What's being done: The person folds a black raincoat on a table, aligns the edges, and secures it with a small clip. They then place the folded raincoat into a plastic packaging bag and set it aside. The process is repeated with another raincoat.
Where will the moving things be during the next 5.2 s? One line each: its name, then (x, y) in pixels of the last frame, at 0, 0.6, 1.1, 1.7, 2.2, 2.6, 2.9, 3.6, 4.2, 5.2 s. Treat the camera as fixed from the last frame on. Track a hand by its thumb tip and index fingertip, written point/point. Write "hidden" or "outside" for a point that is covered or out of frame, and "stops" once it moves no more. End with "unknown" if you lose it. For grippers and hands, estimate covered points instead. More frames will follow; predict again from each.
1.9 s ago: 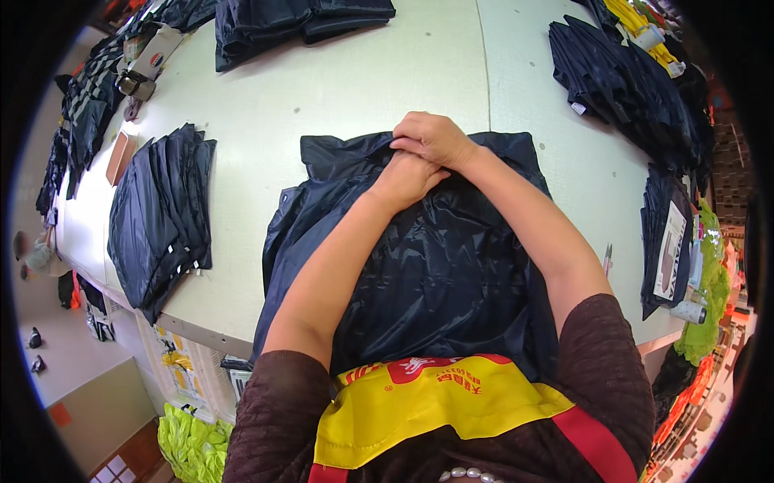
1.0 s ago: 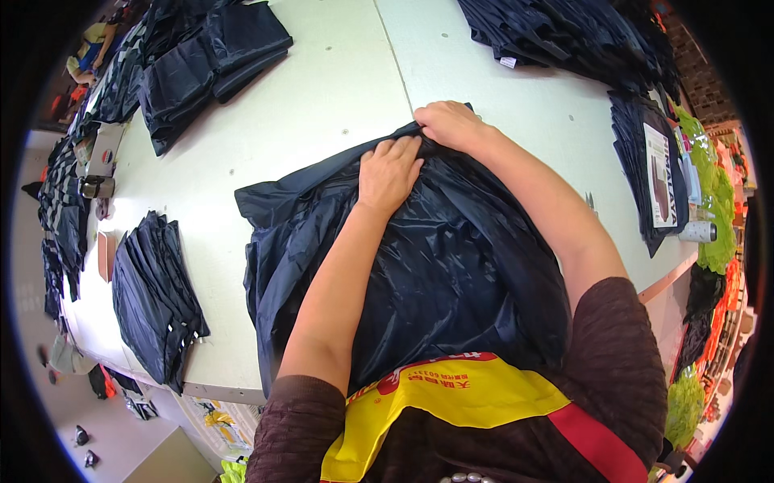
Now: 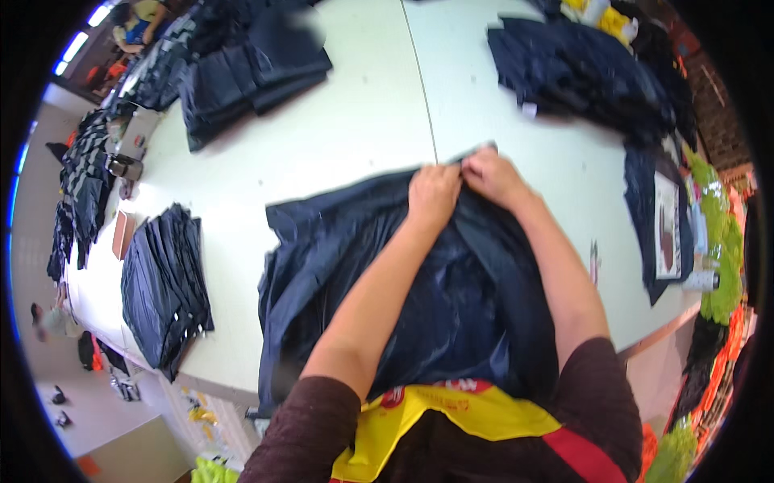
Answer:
black raincoat: (417, 284) (419, 284) (396, 295) (385, 304) (391, 309) (415, 309) (413, 332) (426, 284) (385, 242) (419, 261)
small thread snips: (594, 261) (594, 261) (590, 239) (584, 212) (462, 182) (556, 258) (544, 286) (512, 301) (480, 315) (449, 329)
left hand: (462, 183)/(457, 174) (397, 172)/(396, 176) (276, 256)/(256, 255) (308, 278)/(292, 263) (286, 277)/(273, 264) (273, 322)/(272, 317) (299, 370)/(285, 348) unknown
right hand: (465, 174)/(467, 172) (476, 169)/(480, 165) (552, 196)/(569, 175) (582, 228)/(578, 225) (458, 205)/(471, 210) (537, 272)/(544, 263) (528, 314)/(531, 293) unknown

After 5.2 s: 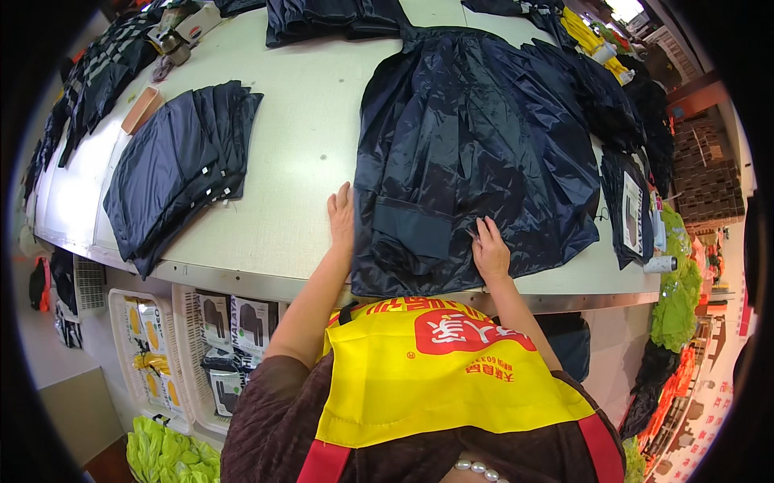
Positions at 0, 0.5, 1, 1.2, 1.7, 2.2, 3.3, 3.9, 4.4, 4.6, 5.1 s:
black raincoat: (469, 163) (430, 169) (439, 180) (435, 178) (437, 187) (443, 192) (455, 191) (454, 195) (453, 193) (451, 186) (437, 175)
small thread snips: (474, 235) (483, 237) (499, 228) (507, 223) (531, 210) (486, 211) (513, 262) (500, 240) (509, 240) (517, 213) (490, 246)
left hand: (364, 207)/(359, 186) (260, 214)/(258, 199) (320, 227)/(319, 219) (363, 234)/(378, 229) (438, 264)/(423, 223) (443, 236)/(443, 218) (467, 237)/(469, 251) (470, 233)/(479, 245) (470, 232)/(478, 243) (478, 252)/(482, 257) (462, 221)/(464, 219)
right hand: (477, 237)/(480, 221) (484, 238)/(484, 224) (416, 231)/(412, 224) (471, 189)/(445, 194) (503, 217)/(497, 203) (473, 221)/(470, 227) (494, 271)/(494, 261) (507, 251)/(505, 229) (508, 247)/(505, 228) (500, 232)/(496, 210) (479, 236)/(499, 231)

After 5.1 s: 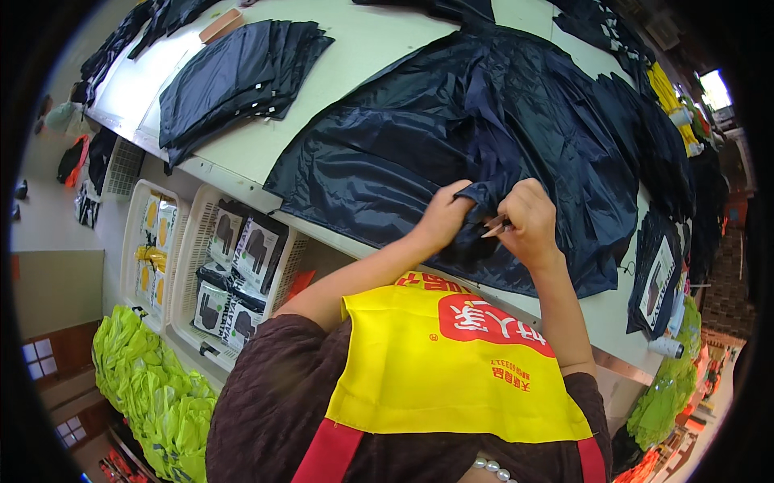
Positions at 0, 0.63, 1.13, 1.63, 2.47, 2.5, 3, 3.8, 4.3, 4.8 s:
black raincoat: (472, 151) (466, 153) (459, 159) (453, 160) (447, 162) (447, 162) (447, 162) (447, 162) (505, 170) (498, 147)
small thread snips: (497, 227) (519, 169) (510, 157) (428, 211) (370, 220) (369, 221) (321, 240) hidden hidden hidden
left hand: (477, 194)/(480, 195) (483, 180)/(482, 177) (441, 211)/(435, 195) (321, 208)/(313, 203) (294, 216)/(298, 221) (292, 217)/(296, 221) (279, 223)/(284, 224) (234, 262)/(240, 253) (476, 280)/(495, 252) (295, 147)/(294, 141)
right hand: (489, 214)/(510, 213) (504, 172)/(513, 174) (504, 160)/(509, 164) (423, 226)/(432, 209) (363, 230)/(376, 223) (361, 229)/(374, 223) (314, 236)/(319, 252) (353, 241)/(356, 254) (588, 282)/(591, 289) (520, 303)/(524, 300)

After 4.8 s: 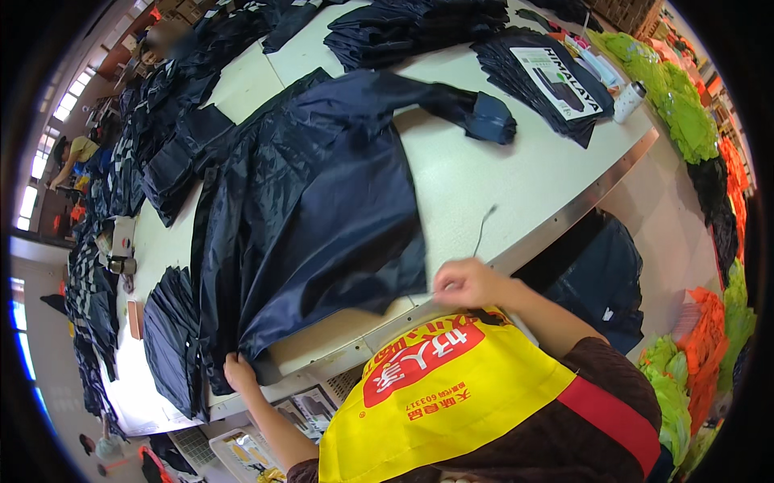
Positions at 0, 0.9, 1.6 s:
black raincoat: (314, 211) (286, 238) (281, 241)
left hand: (240, 353)/(237, 350) (399, 285)/(361, 251) (308, 320)/(310, 315)
right hand: (439, 291)/(442, 283) (348, 289)/(330, 265) (327, 288)/(345, 277)

